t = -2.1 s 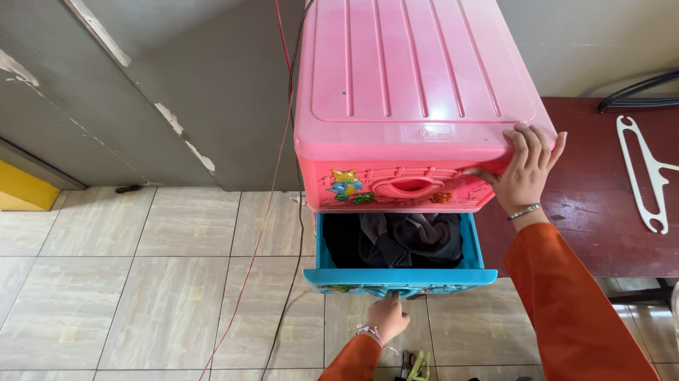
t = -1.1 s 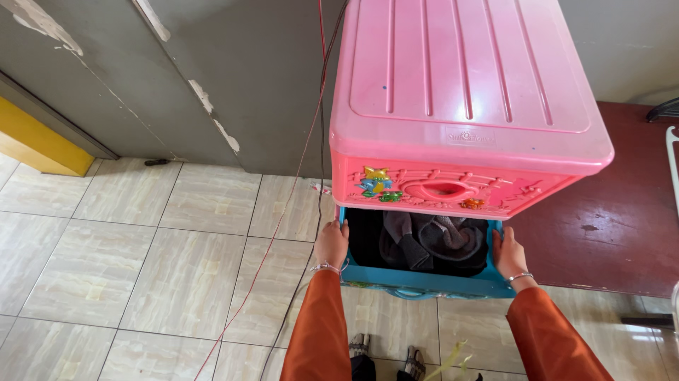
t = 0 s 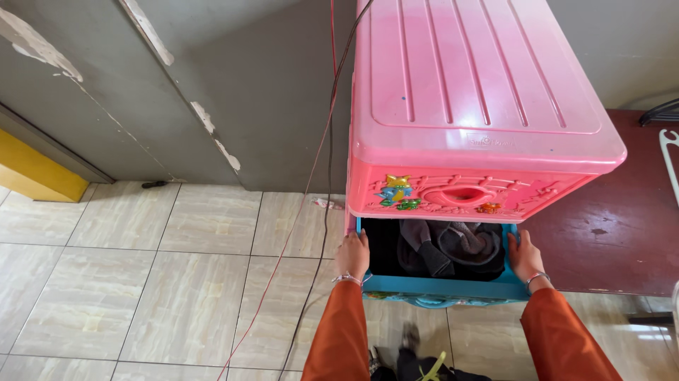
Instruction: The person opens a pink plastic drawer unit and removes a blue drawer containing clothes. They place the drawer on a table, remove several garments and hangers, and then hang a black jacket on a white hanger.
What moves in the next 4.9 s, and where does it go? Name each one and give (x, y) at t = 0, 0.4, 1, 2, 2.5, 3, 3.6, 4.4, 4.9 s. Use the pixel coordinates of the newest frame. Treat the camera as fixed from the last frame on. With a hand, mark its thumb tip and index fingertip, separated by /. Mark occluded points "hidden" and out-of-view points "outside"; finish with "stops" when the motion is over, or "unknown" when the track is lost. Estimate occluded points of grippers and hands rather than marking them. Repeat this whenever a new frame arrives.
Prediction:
blue plastic drawer: (439, 262) (434, 266) (446, 279) (441, 299) (438, 309) (445, 306) (448, 306) (451, 310) (449, 313)
grey hoodie with printed graphic: (449, 246) (444, 249) (448, 254) (442, 271) (438, 269) (445, 272) (447, 273) (449, 278) (447, 282)
black zip-up fabric jacket: hidden hidden (389, 279) (383, 302) (377, 316) (386, 317) (393, 331) (395, 337) (394, 340)
left hand: (364, 231)/(357, 238) (359, 232)/(352, 233) (366, 268)/(359, 264) (357, 244)/(348, 246) (355, 278)/(347, 282) (370, 248)/(359, 255) (368, 269)/(360, 274) (370, 276)/(364, 283) (370, 278)/(364, 283)
right hand: (507, 230)/(516, 232) (504, 234)/(513, 235) (520, 270)/(528, 270) (510, 254)/(518, 262) (515, 288)/(519, 280) (510, 266)/(514, 256) (515, 271)/(516, 265) (519, 276)/(519, 265) (516, 282)/(516, 271)

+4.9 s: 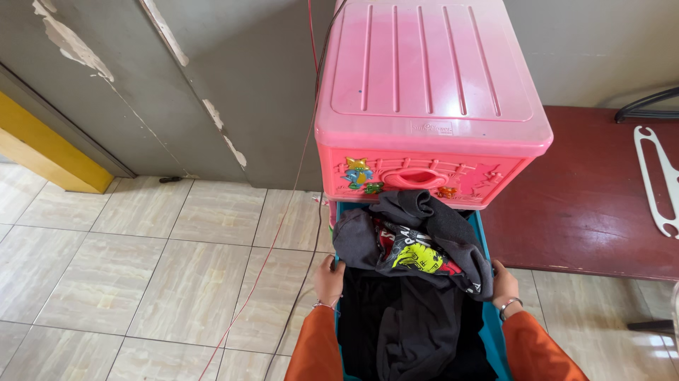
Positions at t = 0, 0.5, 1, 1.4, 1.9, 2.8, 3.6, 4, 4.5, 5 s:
blue plastic drawer: (416, 296) (417, 296) (432, 299) (449, 325) (499, 332) (575, 300) (600, 234) (603, 221) (616, 199) (618, 177)
grey hoodie with printed graphic: (416, 267) (417, 270) (433, 279) (451, 306) (506, 309) (588, 260) (616, 203) (620, 189) (631, 169) (622, 146)
black zip-up fabric jacket: (362, 320) (364, 322) (368, 337) (380, 359) (414, 356) (492, 305) (518, 245) (524, 232) (542, 219) (547, 204)
left hand: (342, 261)/(337, 265) (343, 266)/(338, 270) (348, 275)/(341, 273) (358, 296)/(350, 289) (404, 281)/(394, 273) (485, 221)/(476, 220) (523, 162)/(516, 161) (534, 148)/(526, 146) (545, 135)/(537, 133) (548, 120)/(540, 120)
right hand: (483, 269)/(485, 259) (485, 274)/(487, 265) (493, 298)/(502, 286) (513, 319)/(523, 305) (609, 320)/(605, 307) outside/(678, 263) outside outside outside outside

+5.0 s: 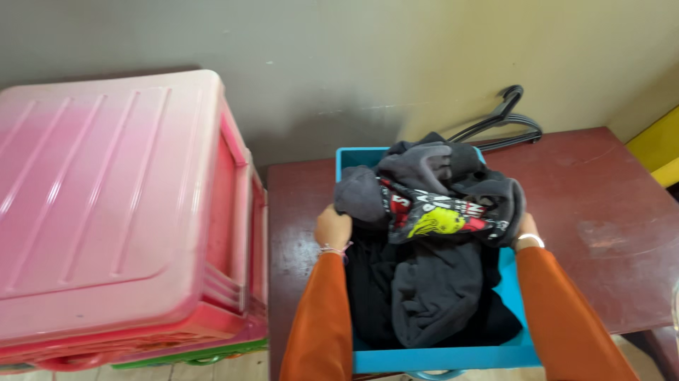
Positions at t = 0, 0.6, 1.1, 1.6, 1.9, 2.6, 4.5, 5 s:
blue plastic drawer: (431, 256) (448, 231) (444, 217) (435, 199) stops
grey hoodie with printed graphic: (433, 217) (441, 197) (437, 185) (428, 169) (428, 165) (434, 165) (672, 118) (626, 171)
black zip-up fabric jacket: (373, 291) (387, 274) (387, 263) (383, 245) (381, 242) (394, 223) stops
left hand: (343, 208)/(341, 205) (348, 205)/(342, 204) (348, 196)/(342, 195) (342, 180)/(337, 180) (342, 177)/(337, 176) (345, 176)/(337, 165) (567, 194)/(547, 189) (547, 226)/(531, 212)
right hand: (501, 210)/(502, 207) (489, 194)/(492, 188) (486, 184)/(487, 178) (477, 166)/(476, 162) (477, 164)/(476, 161) (499, 149)/(502, 134) unknown

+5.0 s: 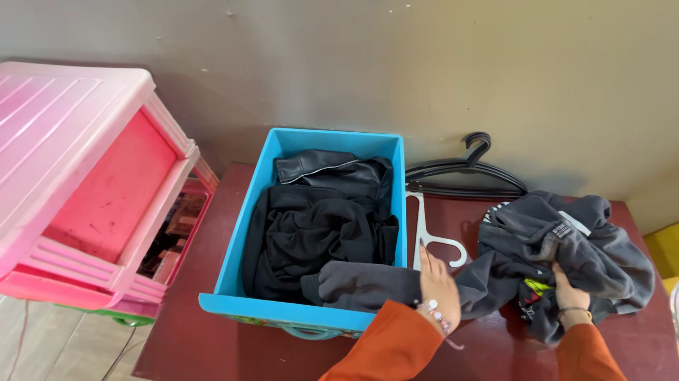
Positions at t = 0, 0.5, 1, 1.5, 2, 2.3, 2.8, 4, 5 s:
grey hoodie with printed graphic: (557, 259) (568, 253) (563, 258) (612, 262) stops
black zip-up fabric jacket: (320, 238) (320, 238) (321, 244) (321, 238) (476, 207) (561, 214) (515, 268) (510, 288) (490, 276)
left hand: (451, 296)/(443, 275) (539, 272)/(557, 264) (363, 255)/(343, 235) (381, 228)/(370, 215) (431, 271)/(468, 274) (356, 233)/(359, 225) (357, 252)/(355, 240) outside/(580, 355) (580, 353)/(562, 356)
right hand: (551, 258)/(570, 266) (537, 267)/(568, 247) (541, 259)/(589, 249) (408, 282)/(424, 240) (428, 257)/(444, 234) (500, 280)/(521, 271) (475, 314)/(486, 299) (628, 334)/(604, 331) (572, 378)/(574, 380)

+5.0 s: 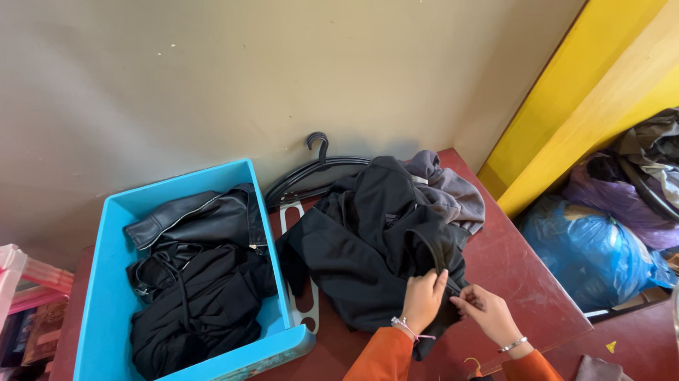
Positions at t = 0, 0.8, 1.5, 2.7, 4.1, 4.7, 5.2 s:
left hand: (448, 276)/(441, 285) (457, 288)/(449, 296) (431, 265)/(424, 283) (397, 219)/(395, 240) (450, 293)/(436, 287) (452, 290)/(436, 284) (439, 275)/(427, 292)
right hand: (456, 299)/(459, 299) (463, 302)/(457, 308) (443, 279)/(447, 290) (447, 257)/(455, 276) (462, 281)/(448, 279) (458, 276)/(448, 276) (453, 294)/(458, 313)

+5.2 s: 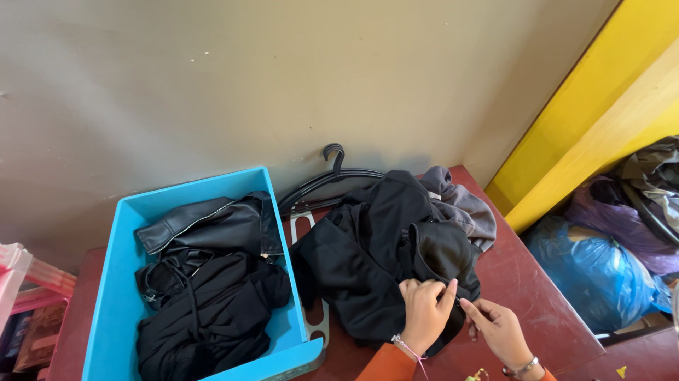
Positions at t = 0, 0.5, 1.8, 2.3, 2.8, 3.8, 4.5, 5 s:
black zip-up fabric jacket: (384, 259) (381, 260) (407, 265) (408, 257) (410, 256) (412, 262) stops
left hand: (455, 285)/(443, 301) (460, 287)/(444, 299) (371, 301)/(362, 291) (368, 320)/(347, 303) (356, 275)/(342, 259) (355, 300)/(350, 295) (356, 289)/(352, 292) (364, 300)/(359, 297)
right hand: (465, 304)/(469, 323) (469, 298)/(459, 303) (422, 301)/(407, 275) (515, 246)/(527, 234) (414, 251)/(416, 237) (471, 243)/(466, 250) (471, 257)/(463, 262) (468, 261)/(460, 264)

